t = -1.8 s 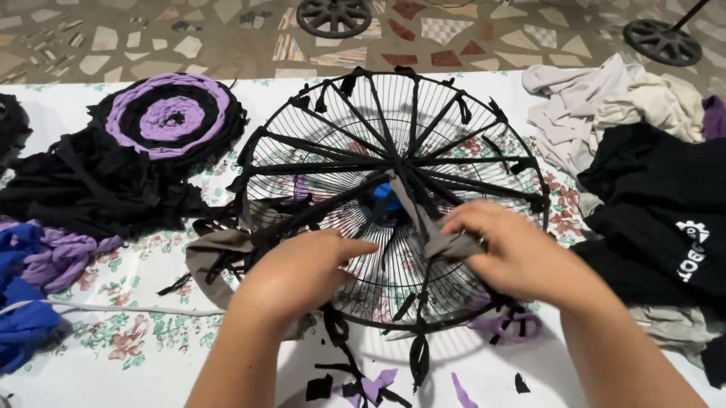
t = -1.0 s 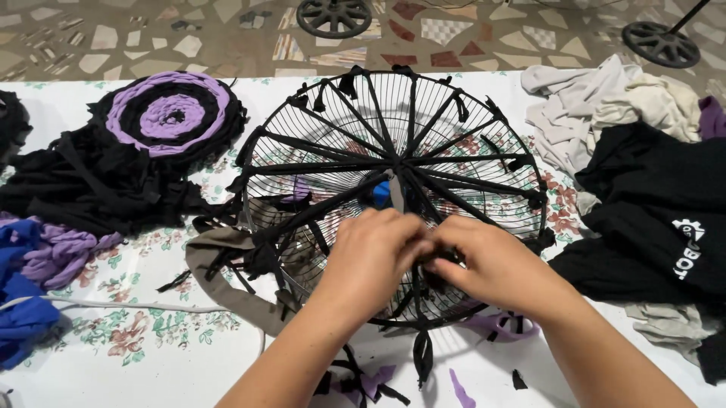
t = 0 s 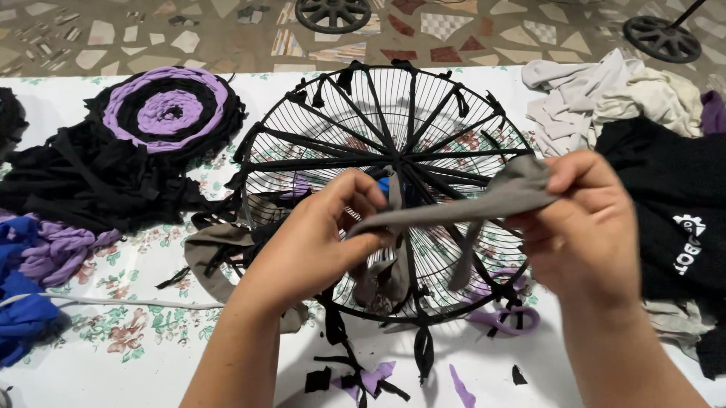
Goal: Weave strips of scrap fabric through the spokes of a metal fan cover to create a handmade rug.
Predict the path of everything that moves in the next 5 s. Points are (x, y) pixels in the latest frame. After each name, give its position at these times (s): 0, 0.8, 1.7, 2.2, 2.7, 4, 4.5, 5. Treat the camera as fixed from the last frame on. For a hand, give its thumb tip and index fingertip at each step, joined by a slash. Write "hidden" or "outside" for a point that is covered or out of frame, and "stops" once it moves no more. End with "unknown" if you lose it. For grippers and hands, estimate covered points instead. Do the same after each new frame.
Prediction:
grey fabric strip: (465, 211) (409, 255) (443, 246) (511, 195) (451, 260) (439, 272) (462, 257) (410, 255)
left hand: (391, 249)/(385, 220) (411, 299)/(413, 285) (361, 265)/(374, 233) (345, 260)/(364, 228) (359, 263)/(360, 255) (400, 316)/(414, 262) (393, 297)/(374, 267) (409, 288)/(395, 260)
right hand: (539, 204)/(558, 184) (435, 275)/(401, 227) (441, 265)/(427, 232) (502, 183)/(496, 176) (447, 274)/(439, 255) (460, 287)/(441, 269) (461, 272)/(451, 249) (435, 303)/(421, 269)

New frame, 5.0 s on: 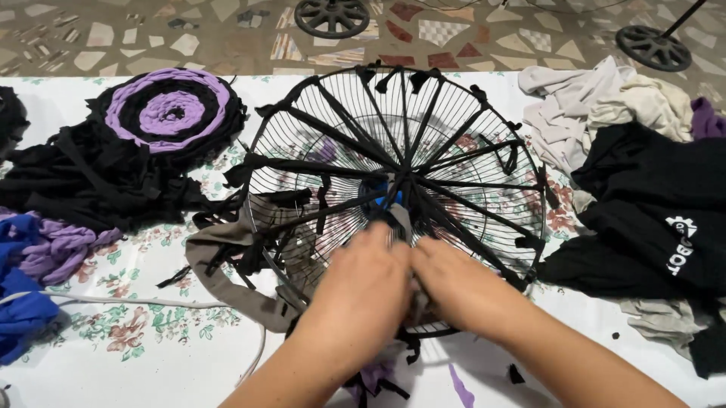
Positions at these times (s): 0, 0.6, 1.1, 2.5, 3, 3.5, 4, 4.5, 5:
round wire fan cover with black fabric spokes: (395, 197) (400, 204) (395, 200) (395, 200) (395, 203) (399, 208) (397, 207) (399, 208) (413, 210)
grey fabric strip: (411, 255) (425, 248) (442, 234) (419, 251) (474, 196) (403, 255) (421, 278) (444, 242) (457, 223)
left hand: (412, 287)/(398, 259) (444, 325)/(413, 295) (366, 282)/(386, 269) (369, 301)/(378, 292) (367, 283)/(359, 251) (387, 253)/(381, 238) (411, 309)/(408, 285) (339, 269)/(375, 249) (361, 241)/(364, 220)
right hand: (435, 303)/(422, 269) (479, 257)/(459, 245) (480, 246)/(458, 227) (462, 265)/(443, 246) (492, 203)/(486, 183) (427, 313)/(420, 298) (443, 295)/(402, 226) (470, 240)/(458, 226) (491, 229)/(487, 206)

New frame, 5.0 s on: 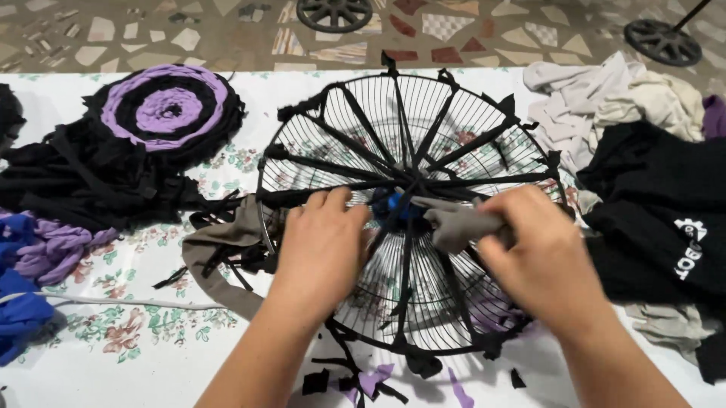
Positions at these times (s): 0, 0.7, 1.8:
round wire fan cover with black fabric spokes: (411, 210) (410, 207) (399, 221)
grey fabric strip: (456, 223) (415, 255) (397, 269)
left hand: (358, 242)/(362, 220) (409, 297)/(409, 275) (267, 169)/(212, 141)
right hand: (490, 230)/(486, 205) (423, 306)/(406, 221) (423, 315)/(434, 311)

